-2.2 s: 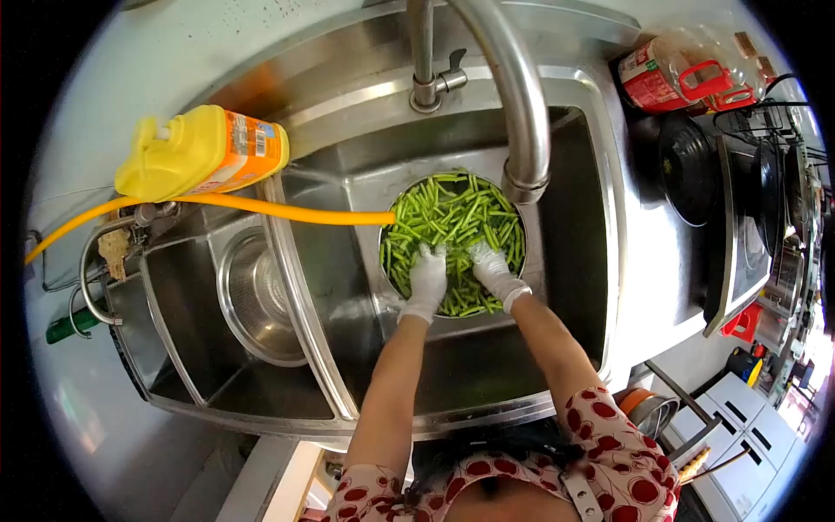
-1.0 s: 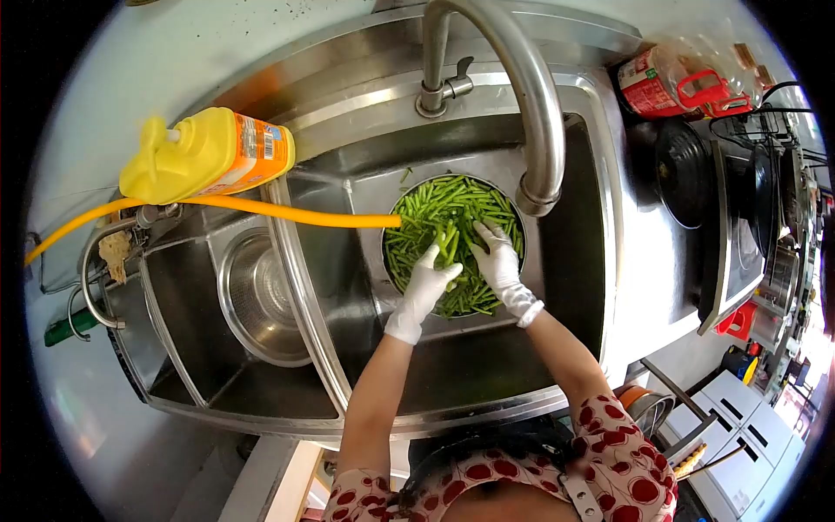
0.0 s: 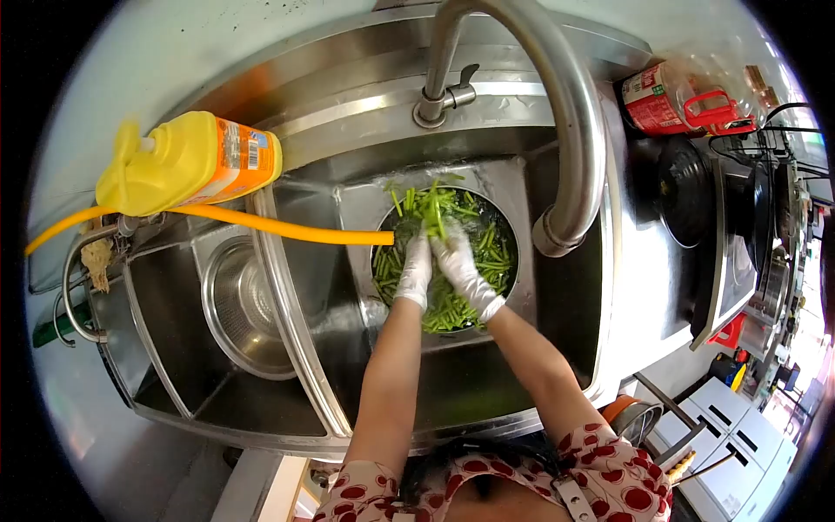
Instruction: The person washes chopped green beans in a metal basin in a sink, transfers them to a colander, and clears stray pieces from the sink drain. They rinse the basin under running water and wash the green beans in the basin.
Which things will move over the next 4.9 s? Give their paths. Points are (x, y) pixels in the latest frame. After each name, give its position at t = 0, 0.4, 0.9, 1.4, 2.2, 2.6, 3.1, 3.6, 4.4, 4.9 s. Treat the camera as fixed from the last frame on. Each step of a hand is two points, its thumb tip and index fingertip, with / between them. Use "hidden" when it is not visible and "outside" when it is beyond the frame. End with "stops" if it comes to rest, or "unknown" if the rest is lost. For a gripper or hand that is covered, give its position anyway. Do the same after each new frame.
chopped green beans: (440, 235) (443, 251) (446, 257) (448, 257) (247, 337) (248, 322) (258, 307) stops
left hand: (425, 221)/(432, 224) (453, 288)/(423, 235) (429, 267)/(410, 249) (463, 280)/(436, 243) (243, 410)/(206, 358) (230, 337)/(222, 323) (416, 290)/(407, 255) (430, 308)/(421, 243) (453, 280)/(423, 252) (449, 307)/(423, 269)
right hand: (431, 240)/(434, 221) (462, 262)/(485, 213) (475, 264)/(487, 230) (464, 251)/(461, 242) (217, 379)/(230, 335) (221, 340)/(233, 321) (450, 249)/(448, 226) (459, 268)/(453, 228) (449, 257)/(448, 246) (456, 281)/(456, 266)

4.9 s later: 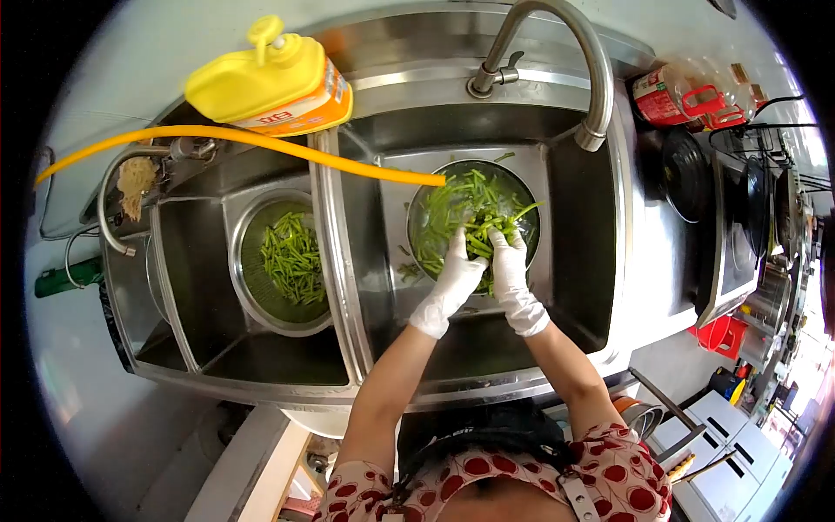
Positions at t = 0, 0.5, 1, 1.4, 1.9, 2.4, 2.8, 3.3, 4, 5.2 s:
chopped green beans: (292, 258) (267, 276) (287, 254) (287, 254) (287, 254) (287, 254) (287, 254) (273, 252) (288, 254) (288, 254)
left hand: (480, 260)/(458, 226) (247, 325)/(226, 285) (419, 256)/(413, 233) (450, 208)/(434, 182) (473, 254)/(460, 225) (489, 270)/(467, 233) (489, 262)/(475, 234) (352, 317)/(325, 278) (353, 293)/(356, 280) (464, 247)/(461, 240)
right hand: (491, 230)/(491, 218) (234, 298)/(241, 261) (482, 218)/(481, 201) (448, 186)/(443, 169) (500, 211)/(502, 196) (489, 234)/(489, 234) (483, 228)/(480, 225) (302, 304)/(301, 287) (487, 261)/(486, 262) (488, 244)/(486, 240)

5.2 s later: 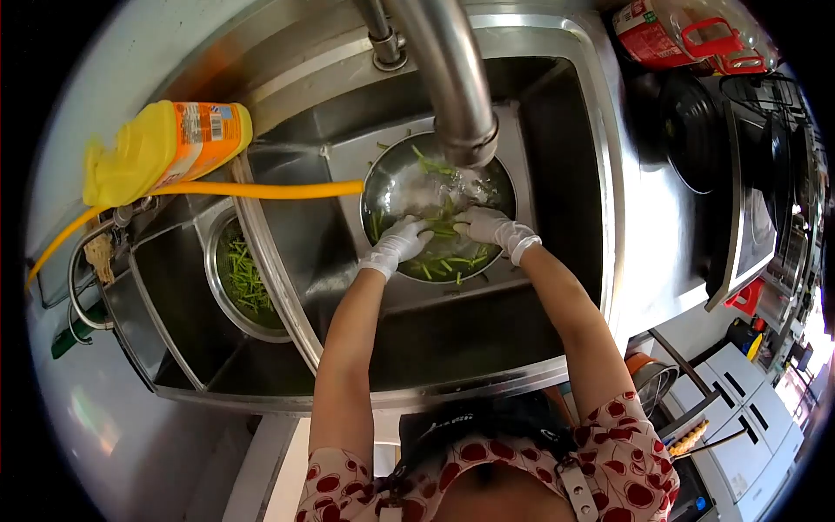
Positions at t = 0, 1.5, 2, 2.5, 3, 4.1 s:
small handful of green bean pieces: (444, 248) (422, 236) (422, 236) (448, 294) (454, 301) (415, 194)
left hand: (429, 233)/(426, 225) (254, 345)/(251, 338) (399, 281)/(386, 253) (447, 284)/(443, 269) (456, 318)/(460, 303) (379, 235)/(359, 223)
right hand: (455, 227)/(456, 219) (428, 279)/(423, 271) (498, 236)/(507, 227) (449, 280)/(456, 265) (449, 301)/(445, 296) (507, 143)/(510, 132)

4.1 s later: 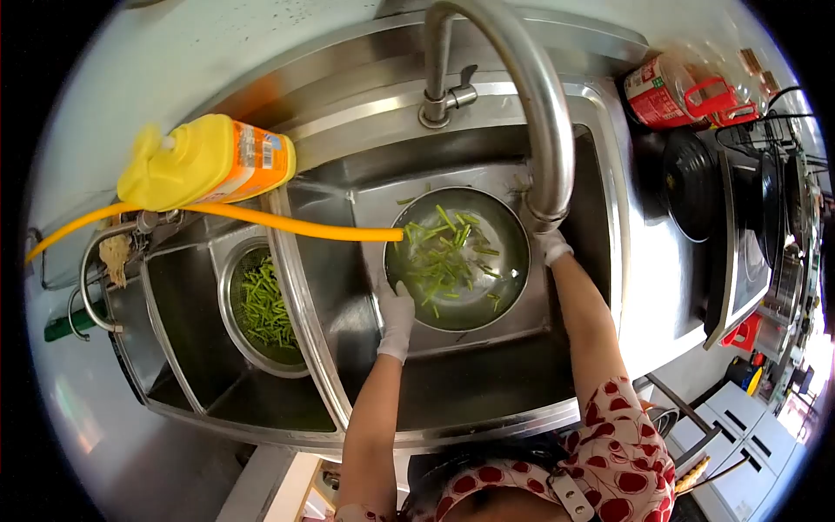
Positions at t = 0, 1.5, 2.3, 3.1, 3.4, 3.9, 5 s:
small handful of green bean pieces: (444, 258) (444, 258) (444, 258) (462, 229) (461, 240) (465, 265) (470, 274)
left hand: (401, 282)/(382, 268) (395, 321)/(387, 308) (458, 333)/(459, 321) (437, 254)/(431, 225) (459, 247)/(455, 228) (454, 270)/(463, 256) (433, 248)/(429, 220)
right hand: (523, 200)/(526, 190) (406, 178)/(410, 176) (498, 329)/(494, 322) (494, 230)/(498, 209) (465, 228)/(467, 221) (462, 262)/(456, 253) (468, 215)/(468, 199)

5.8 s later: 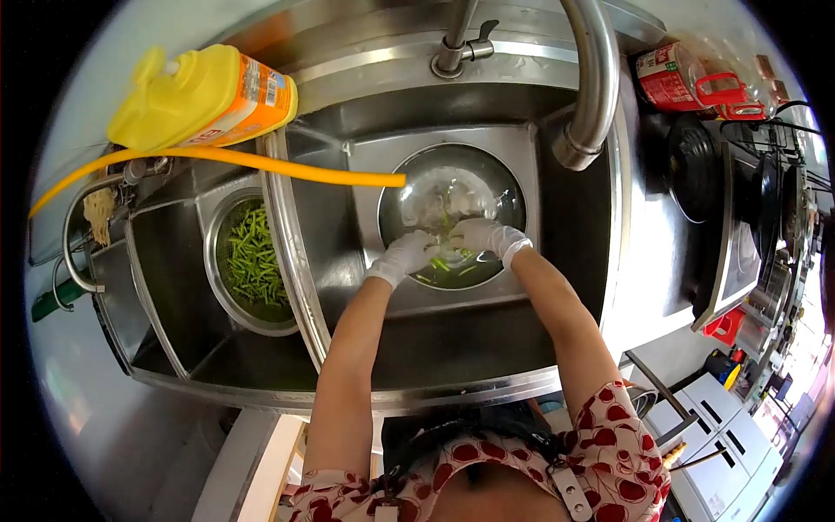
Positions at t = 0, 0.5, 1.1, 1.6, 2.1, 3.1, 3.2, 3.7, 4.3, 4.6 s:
small handful of green bean pieces: (446, 253) (458, 253) (221, 333) (489, 250) (478, 262) (386, 326) (301, 375) hidden hidden hidden
left hand: (437, 247)/(434, 244) (450, 245)/(453, 239) (228, 321)/(225, 296) (440, 262)/(423, 228) (451, 265)/(450, 250) (379, 296)/(390, 279) (300, 335)/(306, 311) (278, 340)/(253, 318) (346, 303)/(339, 278) (362, 294)/(357, 272)
right hand: (452, 242)/(456, 243) (455, 244)/(447, 244) (242, 315)/(229, 293) (487, 217)/(490, 204) (463, 241)/(462, 237) (405, 300)/(396, 282) (330, 340)/(317, 318) (444, 196)/(449, 186) (380, 227)/(381, 219) (422, 229)/(421, 228)

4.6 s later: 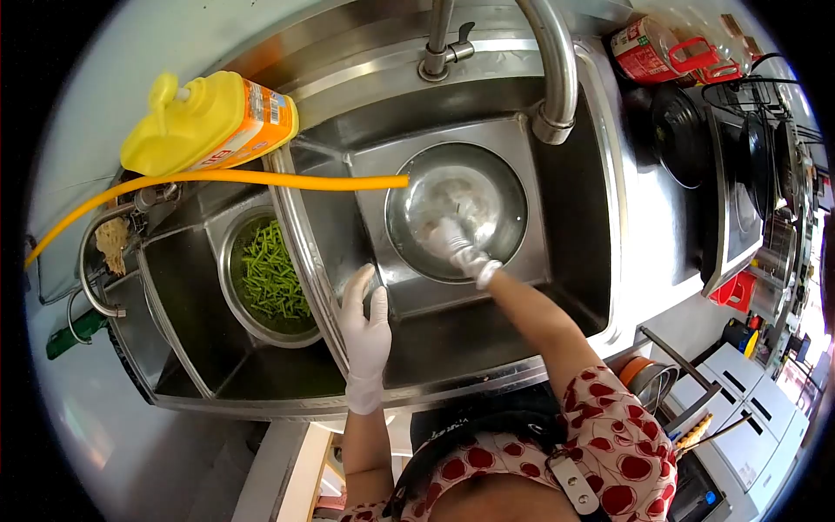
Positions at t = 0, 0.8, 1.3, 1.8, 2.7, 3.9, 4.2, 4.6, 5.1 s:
round metal basin: (457, 213) (457, 213) (457, 213) (457, 213) (457, 213) (464, 216) (482, 233) stops
left hand: (378, 290)/(372, 271) (402, 287)/(395, 271) (355, 324)/(353, 308) (254, 378)/(251, 361) (264, 358)/(265, 340) (426, 272)/(410, 268) (433, 273)/(427, 269) (400, 224)/(397, 202) (410, 187)/(409, 179)
right hand: (429, 228)/(428, 227) (457, 238)/(456, 238) (440, 264)/(445, 259) (286, 309)/(280, 284) (463, 235)/(468, 231) (520, 255)/(522, 253) (529, 259)/(531, 265) (486, 155)/(500, 146) (448, 141)/(454, 137)

